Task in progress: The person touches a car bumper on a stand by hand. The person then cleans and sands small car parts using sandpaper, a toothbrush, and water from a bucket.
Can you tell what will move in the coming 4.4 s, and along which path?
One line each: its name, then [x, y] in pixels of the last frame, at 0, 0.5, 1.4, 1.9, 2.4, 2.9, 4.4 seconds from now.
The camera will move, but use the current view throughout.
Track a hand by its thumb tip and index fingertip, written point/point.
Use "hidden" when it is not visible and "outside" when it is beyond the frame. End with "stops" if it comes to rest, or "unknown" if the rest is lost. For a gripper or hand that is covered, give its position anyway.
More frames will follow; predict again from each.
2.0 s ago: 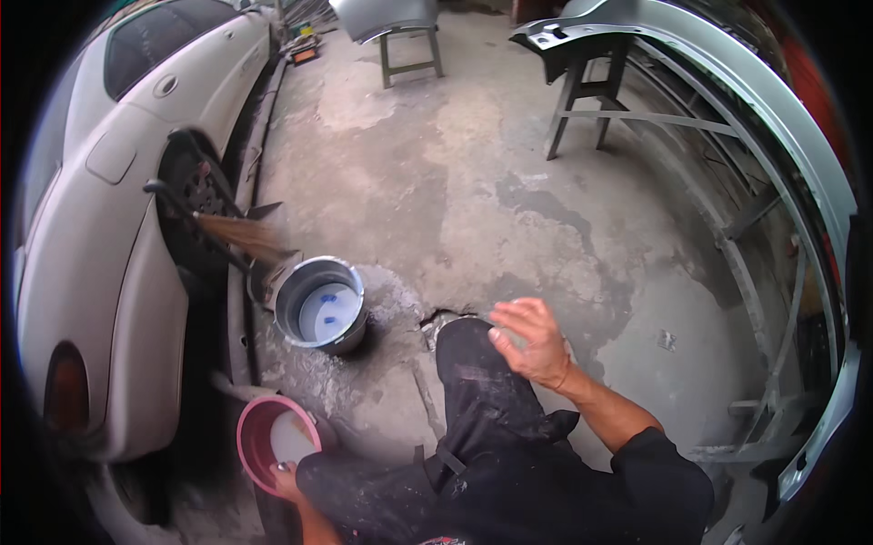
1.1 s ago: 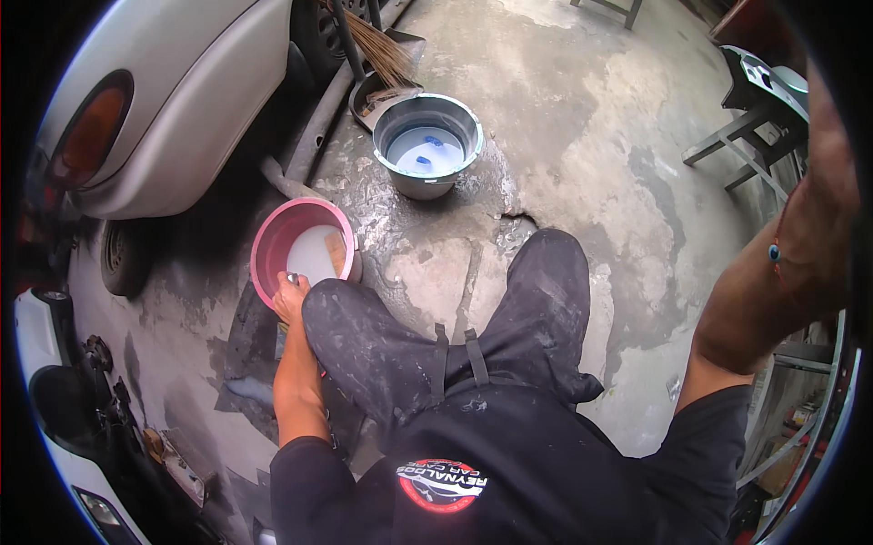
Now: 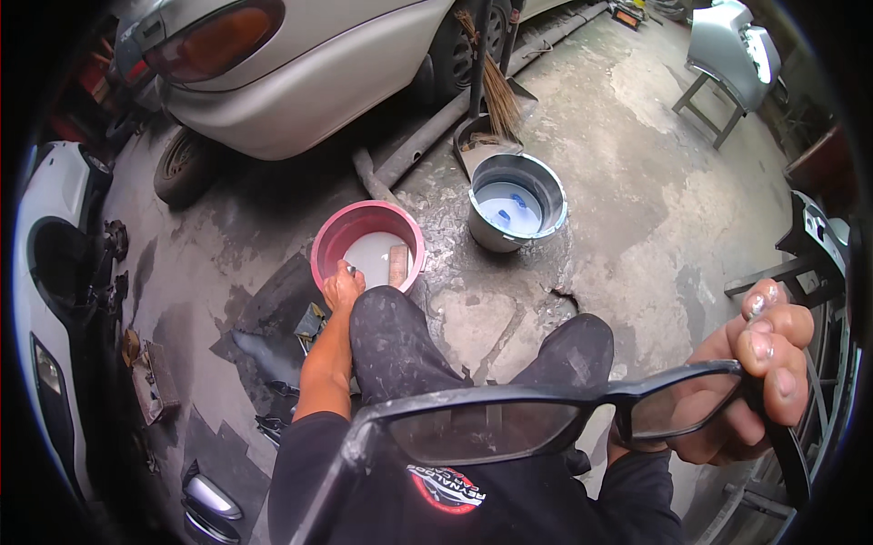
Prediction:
left hand: [356, 275]/[346, 271] [344, 279]/[332, 273] [379, 302]/[375, 288] [520, 413]/[527, 398] [531, 378]/[541, 361] [529, 447]/[533, 433] [583, 367]/[591, 352]

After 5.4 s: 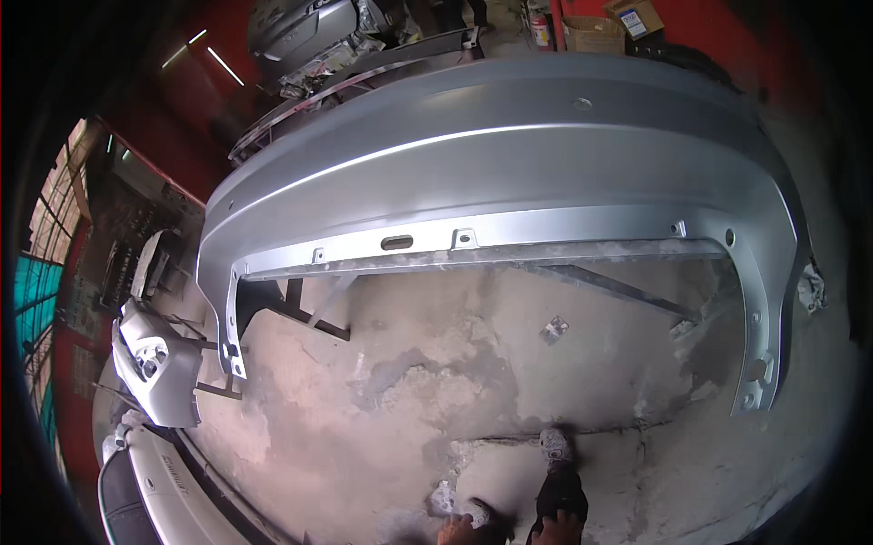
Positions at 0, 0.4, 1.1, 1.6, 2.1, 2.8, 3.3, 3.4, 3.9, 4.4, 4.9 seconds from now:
left hand: [476, 517]/[471, 512] [448, 446]/[441, 441] [457, 445]/[453, 435] [455, 430]/[450, 418] [457, 429]/[452, 416] [446, 428]/[445, 419] [442, 426]/[442, 417] [441, 424]/[442, 416] [446, 428]/[444, 417] stops
right hand: [534, 532]/[545, 516] [492, 385]/[497, 380] [484, 359]/[490, 360] [487, 361]/[496, 363] [490, 361]/[497, 361] [497, 377]/[499, 380] [510, 390]/[504, 394] [511, 388]/[505, 391] [498, 377]/[501, 383] [484, 362]/[493, 365] [484, 365]/[494, 366]

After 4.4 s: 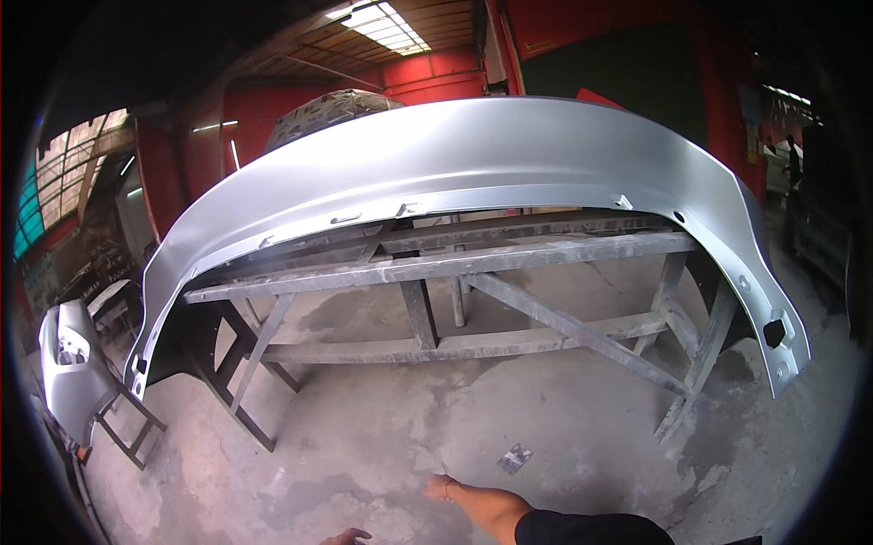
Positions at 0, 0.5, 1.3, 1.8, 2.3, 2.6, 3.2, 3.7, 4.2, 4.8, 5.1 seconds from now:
small piece of sandpaper: hidden hidden hidden outside [367, 544] [373, 543] outside stops
left hand: outside/[367, 536] outside/[370, 535] outside/[372, 537] outside/[374, 536] outside/[375, 536] outside/[381, 536] outside/[393, 541] stops

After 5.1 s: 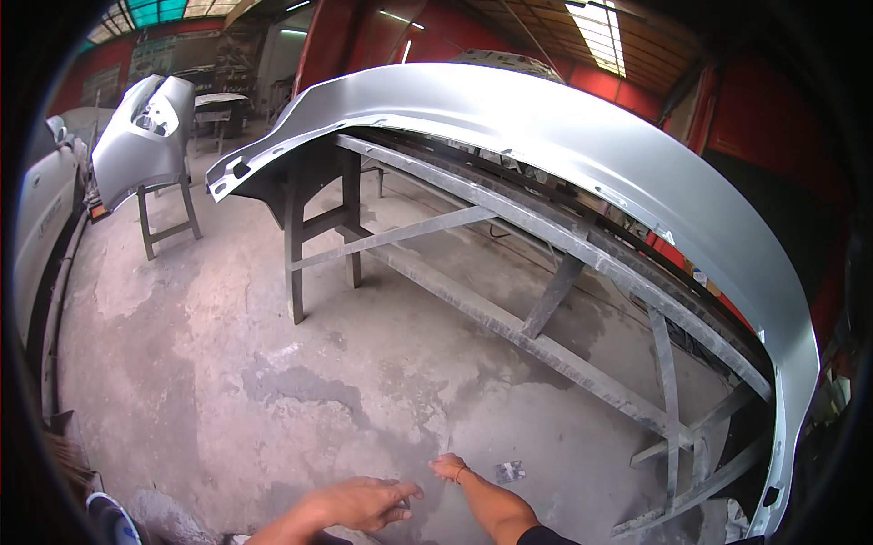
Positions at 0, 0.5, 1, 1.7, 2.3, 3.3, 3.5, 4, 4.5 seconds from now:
left hand: [410, 518]/[416, 498] [408, 518]/[412, 497] [409, 516]/[411, 496] [395, 513]/[394, 503] [380, 497]/[387, 485] [390, 506]/[393, 488] stops
right hand: [428, 463]/[436, 472] [425, 460]/[433, 469] [423, 456]/[430, 465] [414, 453]/[423, 463] stops

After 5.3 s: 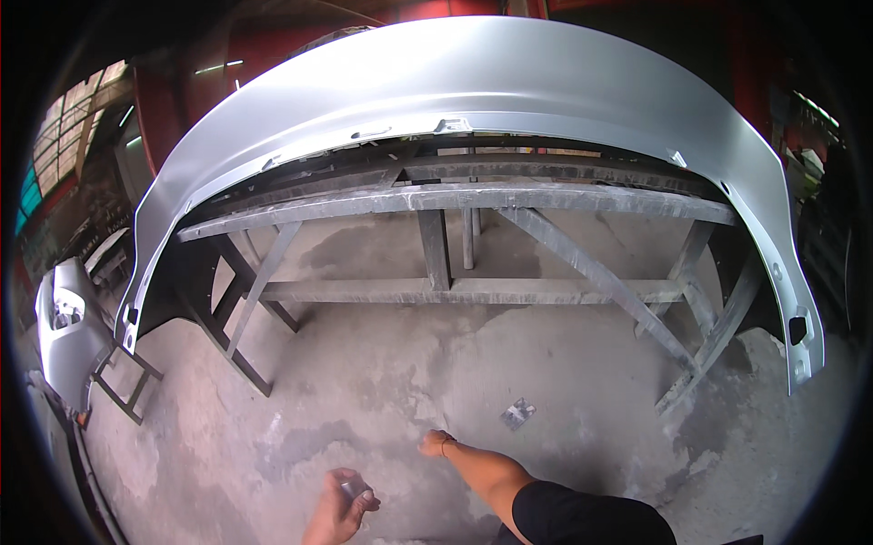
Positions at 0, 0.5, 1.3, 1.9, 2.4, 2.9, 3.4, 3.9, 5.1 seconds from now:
small piece of sandpaper: [351, 488] [340, 491] [327, 473] [390, 519] [383, 527] hidden hidden hidden hidden
left hand: [371, 496]/[353, 480] [348, 492]/[339, 476] [333, 467]/[336, 467] [401, 530]/[405, 521] [401, 538]/[395, 531] [395, 534]/[387, 531] [410, 536]/[401, 532] [411, 527]/[401, 522] [410, 529]/[400, 523]
right hand: [418, 450]/[428, 447] [415, 450]/[424, 445] [415, 446]/[425, 446] [427, 449]/[440, 451] [424, 446]/[434, 447] [388, 431]/[405, 431] [401, 224]/[416, 179] [457, 69]/[471, 23] [407, 93]/[422, 48]

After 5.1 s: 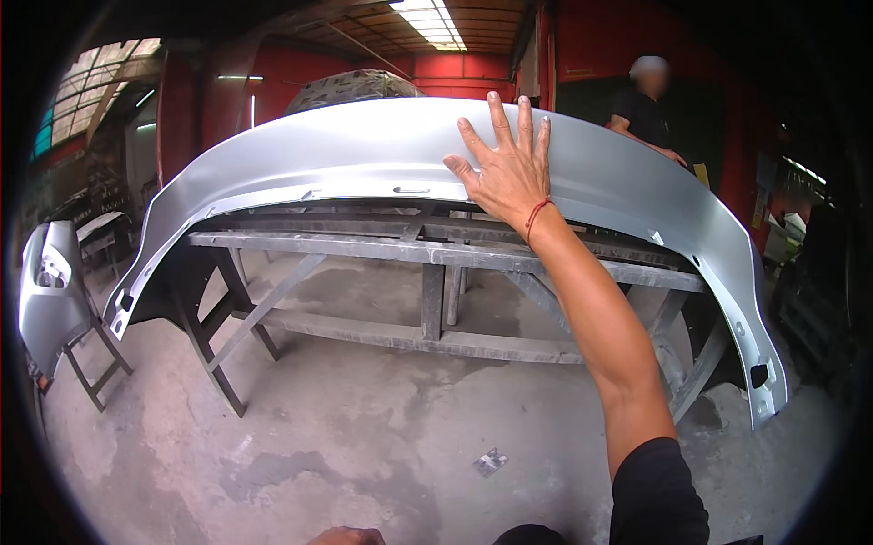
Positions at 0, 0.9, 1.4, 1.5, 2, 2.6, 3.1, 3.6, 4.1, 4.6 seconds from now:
right hand: [449, 160]/[465, 121] [450, 206]/[468, 168] [433, 194]/[453, 153] [431, 197]/[448, 158] [438, 228]/[460, 204] [366, 453]/[376, 455] [401, 481]/[412, 479] [422, 482]/[438, 484] stops

